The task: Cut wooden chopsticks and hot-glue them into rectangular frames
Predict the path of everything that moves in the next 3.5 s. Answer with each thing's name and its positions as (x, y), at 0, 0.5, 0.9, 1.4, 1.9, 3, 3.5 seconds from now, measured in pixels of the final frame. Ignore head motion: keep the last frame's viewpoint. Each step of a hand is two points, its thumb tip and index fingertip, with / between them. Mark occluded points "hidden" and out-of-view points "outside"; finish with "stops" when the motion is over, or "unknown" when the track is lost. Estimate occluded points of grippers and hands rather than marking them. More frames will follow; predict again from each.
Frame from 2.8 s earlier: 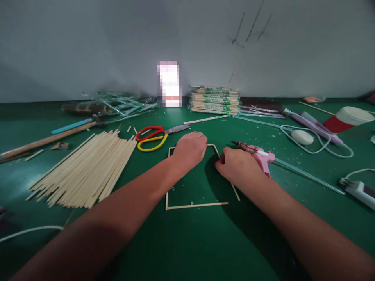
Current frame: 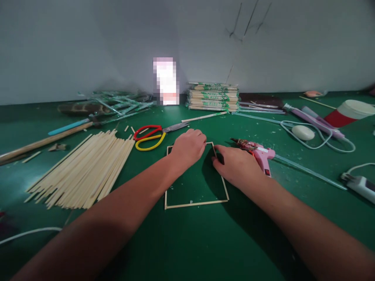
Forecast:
pink hot glue gun: (261, 154) (261, 154) (261, 154) (261, 154) hidden (295, 180) (292, 199)
wooden chopstick frame: (209, 143) (215, 154) (215, 154) (198, 147) stops
cut wooden chopstick: (197, 204) (197, 204) (224, 202) (170, 205) (169, 205) (223, 198) (222, 197)
left hand: (206, 143)/(203, 143) (213, 145)/(210, 143) (223, 198)/(218, 196) (227, 208)/(222, 201) (223, 206)/(219, 203) (218, 205)/(217, 201) (219, 203)/(216, 202)
right hand: (216, 157)/(217, 156) (236, 160)/(237, 160) (229, 181)/(219, 174) (233, 188)/(222, 180) unknown

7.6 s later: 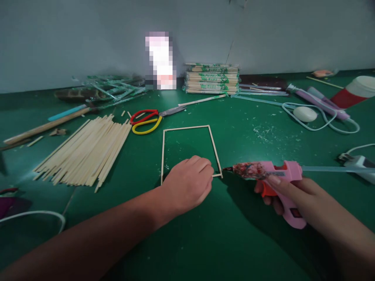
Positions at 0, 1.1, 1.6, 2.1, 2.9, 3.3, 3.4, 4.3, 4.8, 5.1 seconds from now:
pink hot glue gun: (278, 176) (285, 168) (274, 166) stops
cut wooden chopstick: (216, 176) (218, 178) (219, 177) (218, 178) (217, 177) (217, 178) (217, 178) (189, 184) stops
left hand: (211, 177)/(209, 178) (211, 180)/(211, 180) (211, 180)/(212, 179) (212, 182)/(211, 180) (211, 181)/(211, 180) (212, 180)/(211, 180) (212, 180)/(211, 180) (158, 116)/(164, 109) (145, 124)/(150, 123) (147, 126)/(153, 124)
right hand: (265, 172)/(262, 194) (277, 160)/(270, 188) (273, 164)/(282, 197) (257, 155)/(269, 169) (231, 170)/(227, 177) (229, 170)/(227, 177) (228, 169)/(227, 178) (280, 157)/(282, 184) (259, 152)/(269, 153) (267, 146)/(263, 143)

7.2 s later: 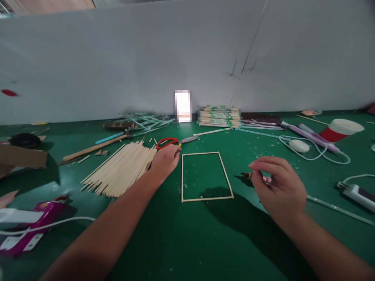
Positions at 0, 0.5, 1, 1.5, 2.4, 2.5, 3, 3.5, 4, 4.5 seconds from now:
left hand: (177, 153)/(181, 150) (190, 153)/(189, 156) (189, 150)/(189, 153) (182, 143)/(185, 137) (184, 152)/(185, 155) (184, 151)/(185, 154) (211, 153)/(210, 153) (216, 152)/(216, 153) (211, 152)/(211, 147) (212, 164)/(209, 155)
right hand: (255, 170)/(251, 168) (256, 171)/(249, 169) (256, 173)/(248, 169) (256, 173)/(249, 170) (256, 170)/(250, 167) (257, 170)/(251, 167) (253, 171)/(248, 169) (252, 174)/(243, 170) (251, 174)/(242, 171) (249, 175)/(240, 172)

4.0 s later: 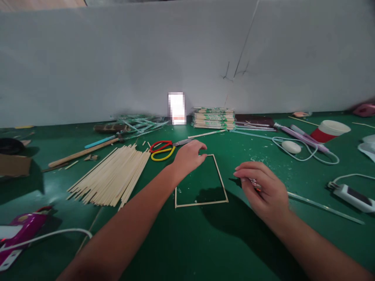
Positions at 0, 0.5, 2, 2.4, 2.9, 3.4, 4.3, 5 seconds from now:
wooden chopstick frame: (207, 155) (207, 155) (207, 155) (207, 155) (196, 158) (194, 158) stops
cut wooden chopstick: (202, 204) (202, 204) (202, 204) (198, 205) (181, 207) (182, 207) (186, 206) (186, 203)
left hand: (205, 155)/(205, 150) (206, 168)/(203, 158) (182, 176)/(187, 174) (180, 182)/(176, 188) (175, 197)/(180, 193) (169, 200)/(181, 191) (171, 201)/(183, 190) (171, 190)/(179, 186)
right hand: (244, 178)/(235, 176) (243, 179)/(234, 176) (235, 180)/(227, 176) (210, 207)/(209, 206) (187, 208)/(188, 209) (192, 206)/(188, 207) (189, 205)/(189, 206) (193, 204)/(184, 203)

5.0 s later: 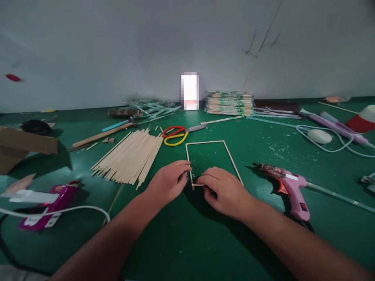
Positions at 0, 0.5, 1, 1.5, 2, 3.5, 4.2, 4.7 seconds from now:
red and yellow scissors: (184, 133) (184, 133) (184, 133) (184, 133) (184, 133) (179, 128) (184, 167) (188, 169)
cut wooden chopstick: (200, 185) (205, 181) (215, 185) (207, 184) (200, 182) (217, 164) (221, 152) (212, 156)
left hand: (185, 173)/(193, 169) (196, 183)/(198, 182) (194, 186)/(199, 186) (185, 178)/(191, 177) (185, 172)/(192, 160) (172, 139)/(169, 133) (174, 179)/(179, 158) (182, 180)/(185, 163)
right hand: (208, 186)/(198, 185) (208, 183)/(197, 173) (236, 170)/(228, 168) (236, 163)/(232, 165) (205, 184)/(200, 182) (212, 171)/(203, 159) (219, 164)/(210, 164) (217, 167)/(208, 169)

